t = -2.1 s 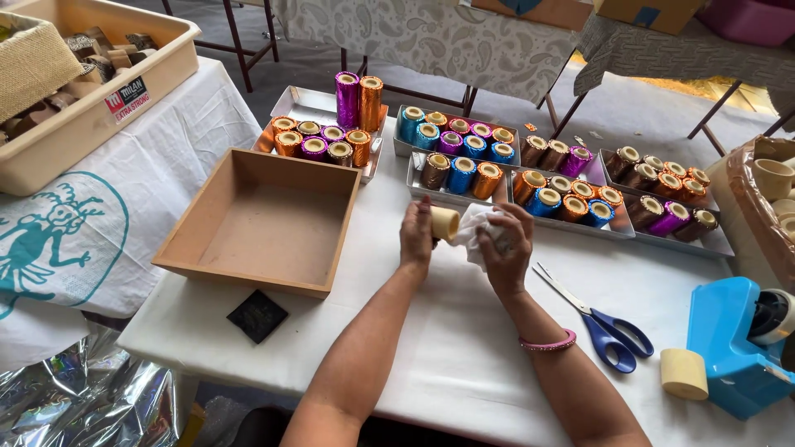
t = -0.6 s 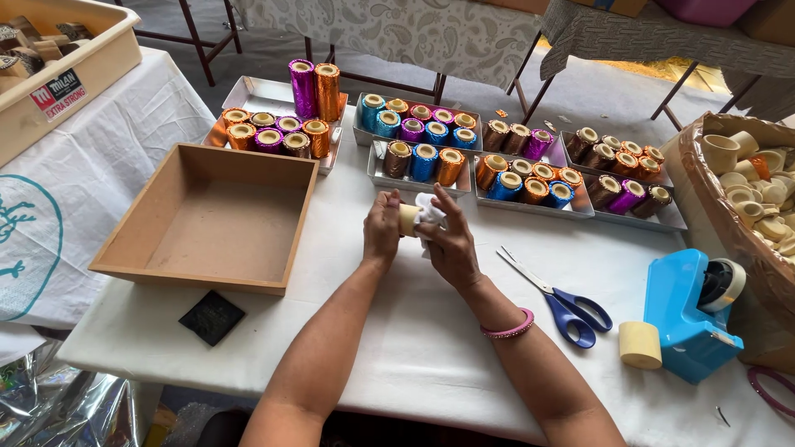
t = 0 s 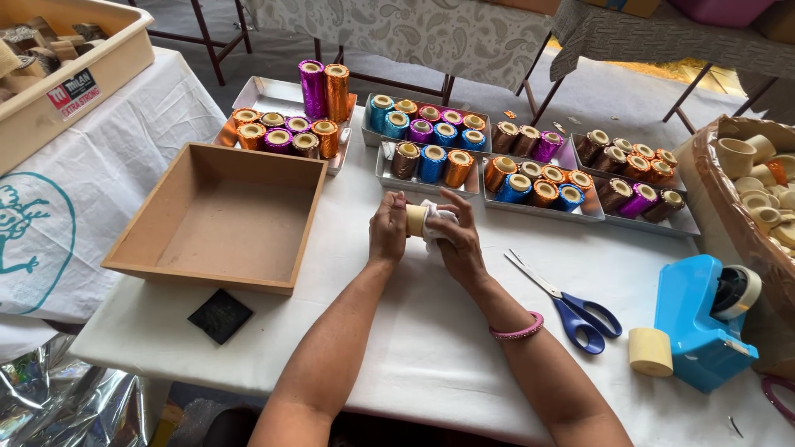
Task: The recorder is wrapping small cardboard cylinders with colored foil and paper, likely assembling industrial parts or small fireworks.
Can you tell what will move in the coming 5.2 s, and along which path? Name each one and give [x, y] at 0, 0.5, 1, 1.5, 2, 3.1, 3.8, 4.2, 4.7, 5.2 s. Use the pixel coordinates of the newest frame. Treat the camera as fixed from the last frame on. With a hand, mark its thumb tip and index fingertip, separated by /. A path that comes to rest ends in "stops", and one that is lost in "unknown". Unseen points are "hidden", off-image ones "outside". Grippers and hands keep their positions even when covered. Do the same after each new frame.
small cream cardboard cylinder: [415, 220] [423, 219] [427, 208] [421, 221] [415, 225] [405, 220] [414, 230] [420, 233] [411, 227] [411, 223]
white cloth: [436, 222] [439, 216] [443, 241] [438, 211] [448, 206] [414, 249] [423, 221] [425, 252] [420, 260] [432, 222]
left hand: [401, 194]/[406, 207] [411, 197]/[408, 201] [435, 213]/[418, 198] [410, 202]/[411, 201] [408, 196]/[410, 215] [390, 192]/[402, 207] [401, 202]/[413, 208] [413, 205]/[414, 215] [405, 198]/[404, 209] [403, 196]/[404, 210]
right hand: [432, 235]/[425, 227] [442, 227]/[434, 220] [442, 226]/[436, 209] [438, 236]/[425, 224] [437, 229]/[434, 224] [417, 241]/[416, 230] [431, 231]/[422, 219] [432, 228]/[429, 213] [417, 249]/[417, 240] [423, 245]/[421, 230]

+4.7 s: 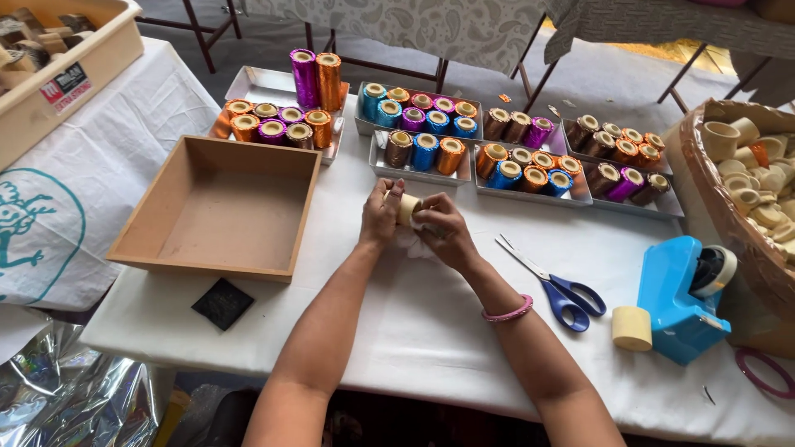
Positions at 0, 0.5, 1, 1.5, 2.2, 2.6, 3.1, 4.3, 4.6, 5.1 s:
small cream cardboard cylinder: [407, 210] [407, 206] [409, 199] [411, 205] [427, 199] [416, 204] [426, 207] [416, 206] [410, 206] [413, 216]
white cloth: [416, 242] [428, 204] [423, 232] [417, 236] [443, 202] [443, 193] [447, 204] [431, 226] [438, 210] [425, 229]
left hand: [401, 181]/[400, 193] [399, 180]/[400, 193] [405, 184]/[400, 185] [400, 182]/[413, 194] [435, 214]/[421, 205] [430, 225]/[414, 192] [429, 221]/[425, 190] [421, 192]/[411, 193] [402, 182]/[402, 194] [405, 189]/[408, 198]
right hand: [413, 232]/[413, 223] [419, 227]/[416, 212] [438, 214]/[436, 207] [413, 225]/[425, 202] [440, 197]/[440, 181] [414, 225]/[410, 203] [430, 216]/[428, 213] [418, 226]/[427, 205] [447, 206]/[449, 192] [425, 219]/[424, 197]

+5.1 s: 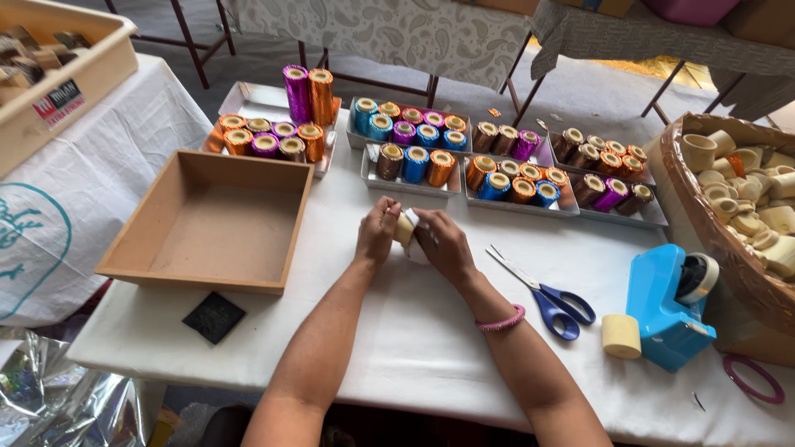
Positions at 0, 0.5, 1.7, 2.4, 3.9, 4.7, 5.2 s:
white cloth: [416, 242] [418, 224] [417, 249] [426, 210] [427, 231] [427, 236] [423, 221]
right hand: [416, 232]/[415, 211] [421, 228]/[419, 212] [423, 218]/[417, 217] [415, 232]/[413, 229] [429, 229]/[425, 213] stops

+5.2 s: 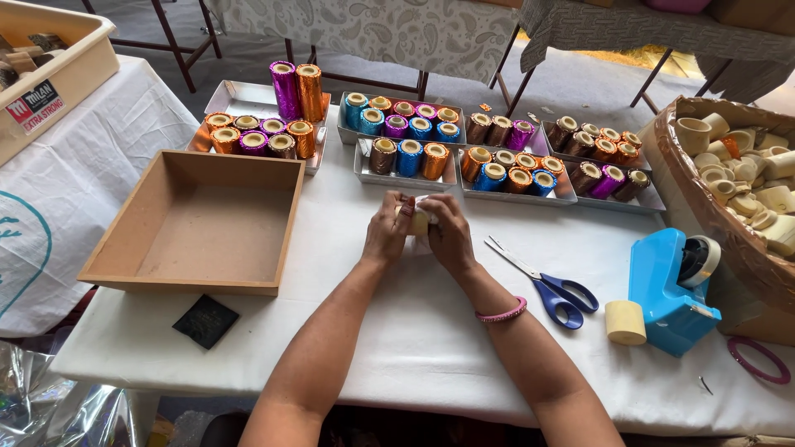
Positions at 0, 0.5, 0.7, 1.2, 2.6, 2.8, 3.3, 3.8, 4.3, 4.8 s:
small cream cardboard cylinder: [417, 221] [413, 221] [414, 221] [413, 221] [400, 218] [406, 223] [406, 206] [399, 215] [411, 220] [394, 203]
white cloth: [425, 216] [423, 234] [425, 237] [428, 228] [427, 216] [414, 217] [426, 226] [427, 198] [425, 217] [416, 224]
left hand: [411, 200]/[403, 199] [412, 201]/[403, 202] [411, 200]/[403, 204] [412, 199]/[402, 206] [383, 188]/[394, 205] [396, 193]/[397, 210] [403, 193]/[391, 193] [383, 186]/[390, 204] [404, 196]/[401, 208] [394, 189]/[383, 188]
right hand: [433, 220]/[422, 204] [426, 223]/[421, 203] [426, 224]/[424, 203] [427, 222]/[426, 204] [432, 215]/[435, 192] [417, 228]/[415, 204] [425, 209]/[423, 201] [425, 225]/[420, 198] [425, 217]/[421, 203] [408, 223]/[418, 208]

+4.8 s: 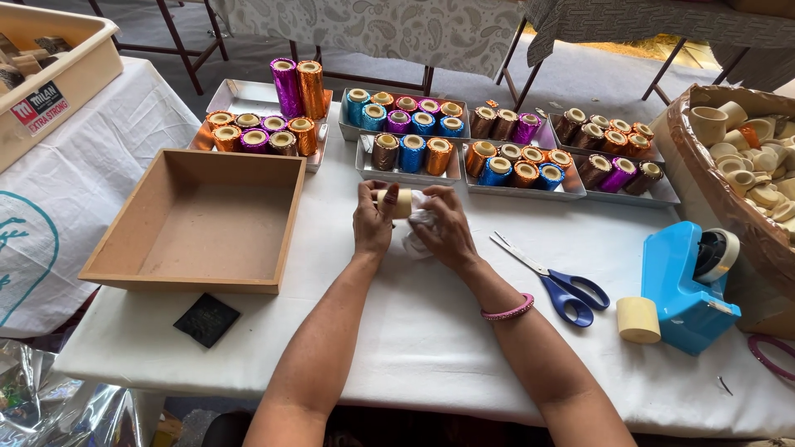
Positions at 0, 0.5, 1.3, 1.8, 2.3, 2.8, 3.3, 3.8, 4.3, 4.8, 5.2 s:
small cream cardboard cylinder: [396, 202] [411, 193] [423, 214] [428, 217] [420, 210] [426, 213] [392, 189] [404, 207] [407, 217] [416, 224] [410, 229]
white cloth: [419, 223] [430, 210] [485, 205] [485, 205] [485, 205] [485, 205] [485, 205] [485, 205] [510, 201] [531, 194] [547, 206]
orange and silver foil sheet: hidden hidden hidden hidden hidden outside [498, 220] [437, 225] [434, 229] [449, 221] [433, 228]
left hand: [396, 187]/[385, 187] [417, 204]/[403, 199] [438, 230]/[418, 196] [442, 240]/[424, 196] [433, 228]/[417, 188] [442, 233]/[425, 194] [417, 198]/[391, 179] [415, 213]/[405, 188] [416, 236]/[401, 204] [423, 247]/[403, 206] [421, 247]/[401, 218]
right hand: [411, 223]/[420, 207] [438, 206]/[442, 180] unknown

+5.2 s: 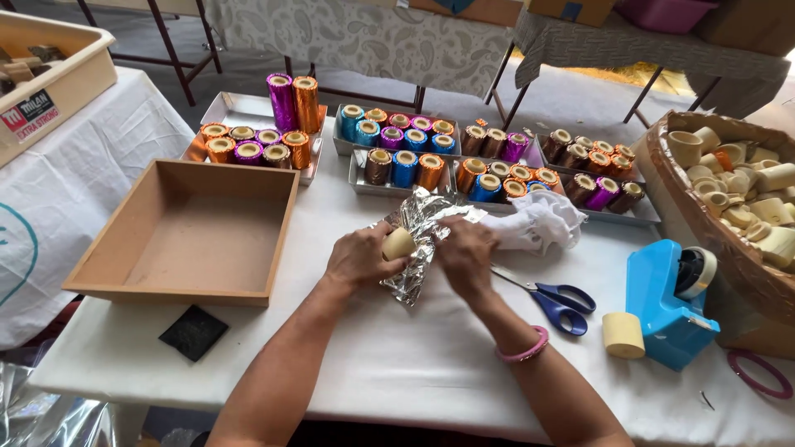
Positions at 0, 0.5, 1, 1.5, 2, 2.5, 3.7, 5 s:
small cream cardboard cylinder: [397, 243] [402, 258] [409, 264] [409, 261] hidden hidden hidden hidden
orange and silver foil sheet: [420, 242] [412, 246] [406, 247] [411, 236] [414, 238] [421, 242] [418, 246] [410, 260]
left hand: [408, 261]/[389, 233] [402, 278]/[402, 241] [406, 276]/[395, 247] [405, 277]/[400, 248] [409, 256]/[404, 247] [412, 250]/[401, 254] [413, 289]/[410, 261] [406, 278]/[401, 263]
right hand: [440, 241]/[454, 222] [426, 262]/[423, 234] [406, 303]/[408, 253] [423, 281]/[425, 272] [424, 275]/[428, 251] [442, 236]/[449, 226] [418, 273]/[414, 256] [421, 267]/[420, 258]

